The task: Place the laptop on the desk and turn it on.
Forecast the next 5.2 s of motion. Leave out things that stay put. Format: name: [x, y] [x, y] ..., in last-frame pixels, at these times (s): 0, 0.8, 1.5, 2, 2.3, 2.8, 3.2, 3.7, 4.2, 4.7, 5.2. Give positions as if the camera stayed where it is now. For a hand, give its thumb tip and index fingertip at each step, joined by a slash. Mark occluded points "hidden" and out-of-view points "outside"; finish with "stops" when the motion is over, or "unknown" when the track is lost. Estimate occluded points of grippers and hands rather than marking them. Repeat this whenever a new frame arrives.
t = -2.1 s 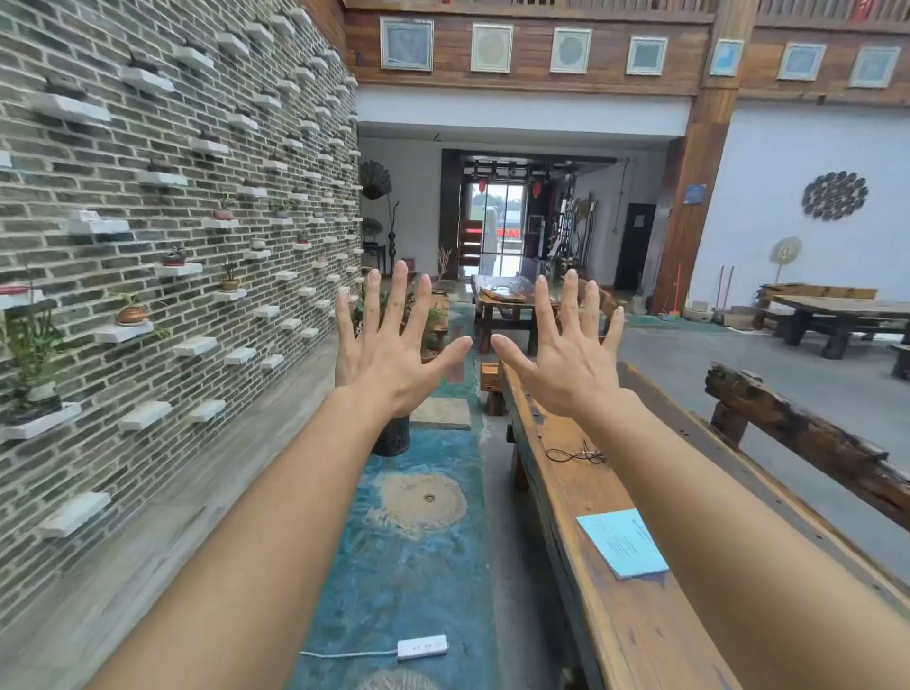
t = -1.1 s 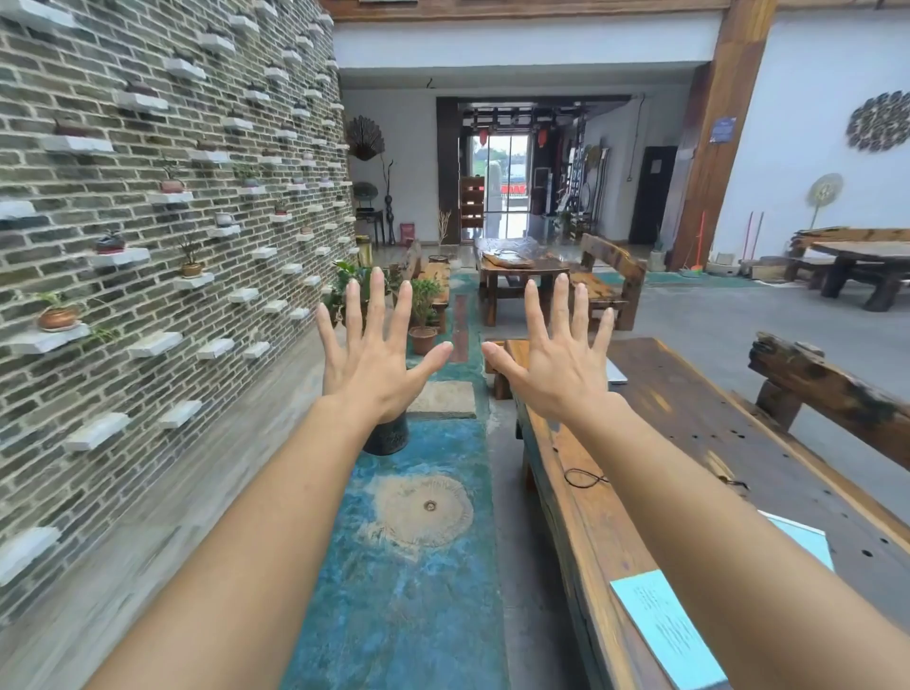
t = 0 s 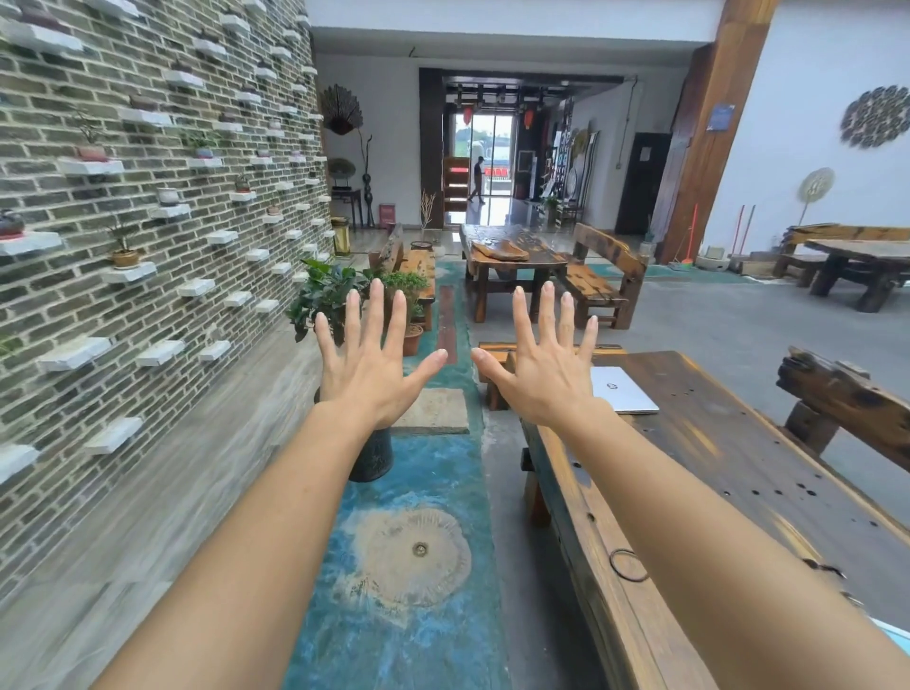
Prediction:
left hand: [442, 348]/[395, 289] [531, 322]/[498, 285] [473, 317]/[452, 293] [451, 307]/[437, 286] [473, 307]/[461, 289] [522, 306]/[514, 291] [555, 308]/[551, 295] [587, 321]/[589, 315] [601, 352]/[597, 360] [599, 363]/[596, 368] [601, 365]/[596, 373]
right hand: [476, 347]/[522, 289] [547, 327]/[569, 294] [491, 315]/[512, 293] [470, 309]/[491, 291] [488, 307]/[509, 293] [536, 305]/[557, 295] [566, 315]/[588, 309] [598, 331]/[623, 336] [625, 381]/[645, 399] [633, 395]/[632, 411] [642, 398]/[633, 400]

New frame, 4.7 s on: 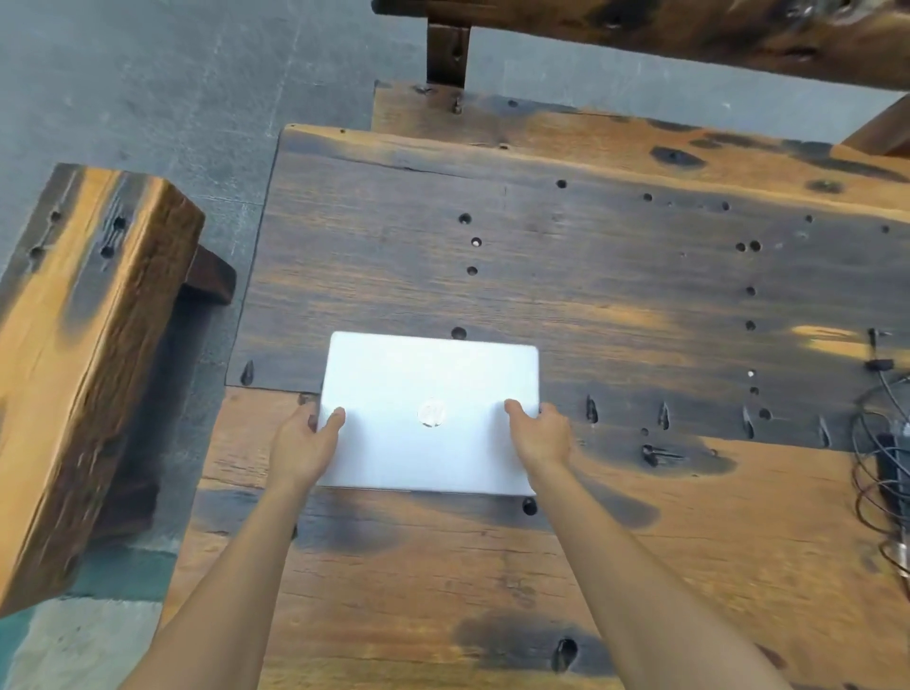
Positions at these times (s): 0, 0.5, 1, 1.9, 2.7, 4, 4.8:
silver HP laptop: [431, 414] [440, 421] [492, 455] [660, 555] [797, 593] [775, 452] [785, 450]
left hand: [337, 408]/[327, 409] [338, 399]/[337, 410] [384, 432]/[377, 448] [543, 514]/[523, 518] [701, 556]/[661, 550] [711, 437]/[718, 449] [720, 445]/[690, 429]
right hand: [511, 399]/[530, 413] [538, 389]/[536, 413] [558, 426]/[609, 447] [791, 568]/[790, 569] outside/[909, 602] [860, 434]/[864, 451] [876, 445]/[872, 448]

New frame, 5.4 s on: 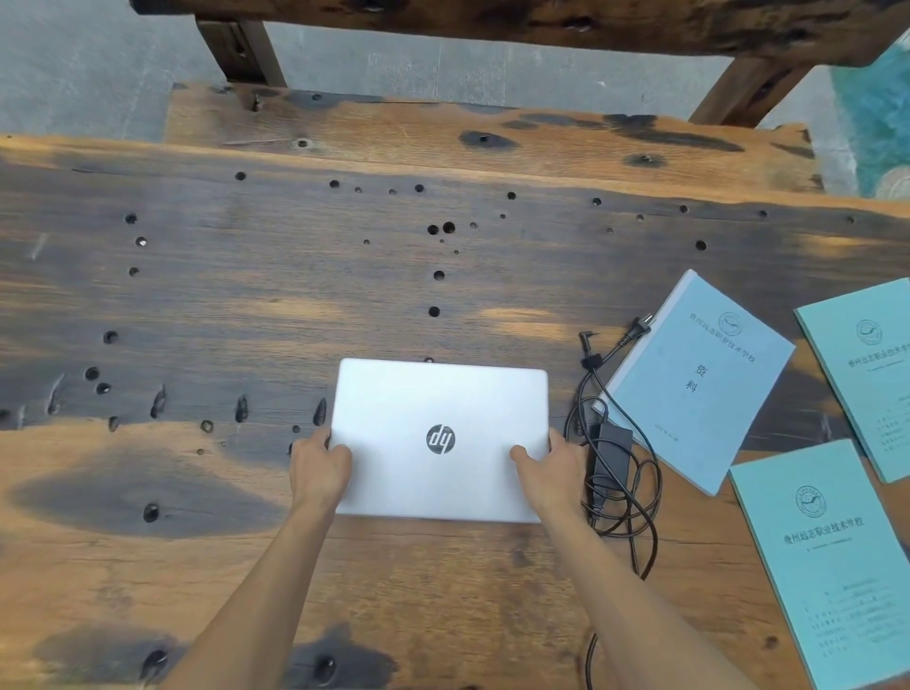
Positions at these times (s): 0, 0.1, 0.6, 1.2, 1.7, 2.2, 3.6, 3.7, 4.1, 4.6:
left hand: [330, 460]/[350, 435] [329, 462]/[348, 437] [339, 477]/[336, 480] [347, 468]/[337, 484] [342, 455]/[340, 474] [321, 467]/[339, 473] [456, 577]/[441, 520] [457, 577]/[441, 519] [467, 591]/[442, 521] [471, 595]/[442, 522]
right hand: [514, 449]/[532, 452] [516, 456]/[537, 455] [508, 491]/[552, 483] [515, 493]/[553, 490] [516, 494]/[555, 484] [522, 507]/[553, 485] [523, 521]/[528, 483] [526, 516]/[530, 481] [538, 468]/[587, 409] [551, 386]/[564, 354]

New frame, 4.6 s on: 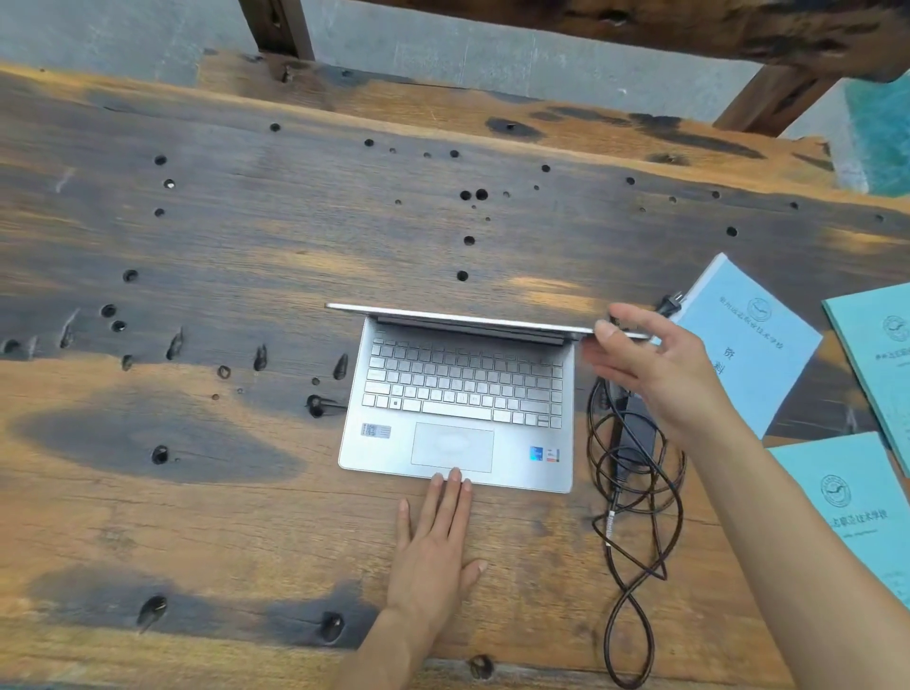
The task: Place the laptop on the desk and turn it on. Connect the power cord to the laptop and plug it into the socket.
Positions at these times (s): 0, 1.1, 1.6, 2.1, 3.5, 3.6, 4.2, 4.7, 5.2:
silver HP laptop: [459, 391] [468, 346] [466, 337] stops
black power cord with adapter: [634, 444] [634, 444] [634, 444] [634, 444] [714, 448] [717, 449] [778, 446] [788, 446] [821, 456]
left hand: [489, 561]/[463, 483] [480, 551]/[463, 479] [483, 523]/[479, 467] [479, 522]/[479, 468] [663, 417]/[632, 400] [661, 415]/[632, 396] [649, 349]/[654, 358] [683, 337]/[670, 323] [697, 391]/[684, 348]
right hand: [599, 329]/[607, 308] [591, 201]/[617, 227] [569, 230]/[588, 212] [569, 256]/[587, 215] [637, 374]/[641, 376] [640, 371]/[643, 377] [684, 350]/[671, 346] [701, 342]/[684, 344] [813, 312]/[784, 319]

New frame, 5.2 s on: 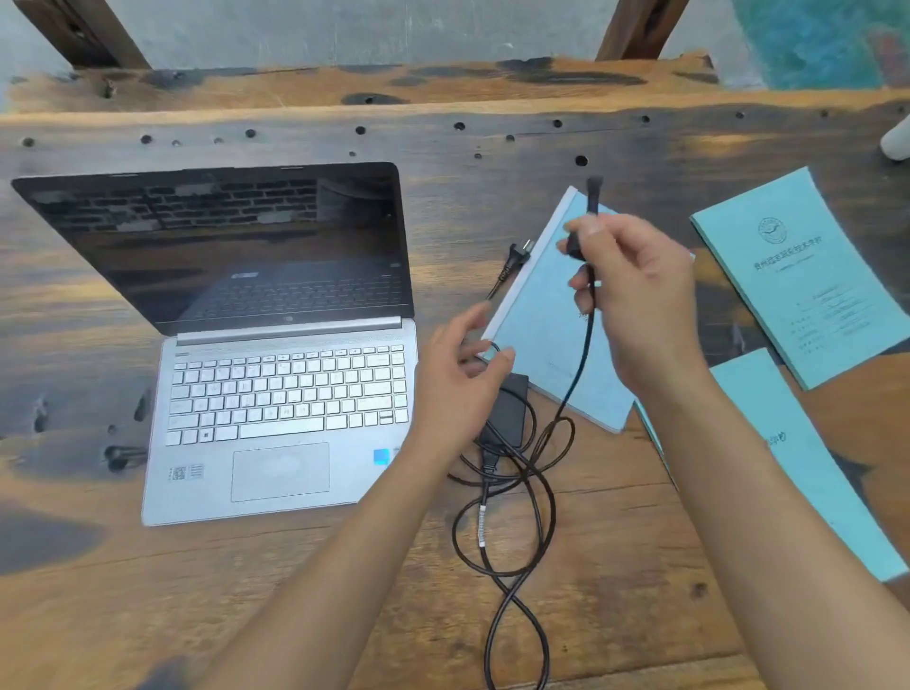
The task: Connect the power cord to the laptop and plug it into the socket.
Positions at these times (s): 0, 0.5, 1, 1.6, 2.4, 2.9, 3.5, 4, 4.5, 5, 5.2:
black power cord with adapter: [509, 420] hidden hidden [610, 358] [615, 362] [617, 361] [615, 361] [610, 359] [619, 359] [611, 357] [614, 374]

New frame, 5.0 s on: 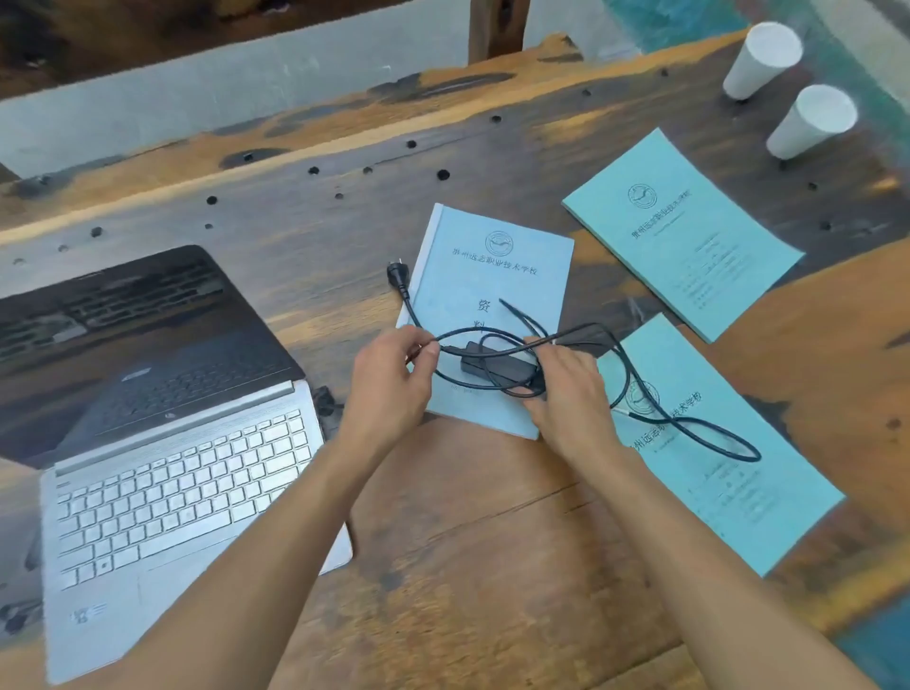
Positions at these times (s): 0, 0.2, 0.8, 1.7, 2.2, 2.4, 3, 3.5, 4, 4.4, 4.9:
black power cord with adapter: [500, 368] [504, 386] [488, 541] [480, 572] outside outside hidden outside outside outside outside
left hand: [430, 344]/[435, 349] [423, 328]/[429, 338] [430, 339]/[434, 346] [417, 377]/[422, 379] [578, 494]/[584, 457] outside unknown
right hand: [515, 392]/[532, 343] [528, 410]/[533, 368] [525, 561]/[514, 530] [670, 533]/[671, 571] unknown

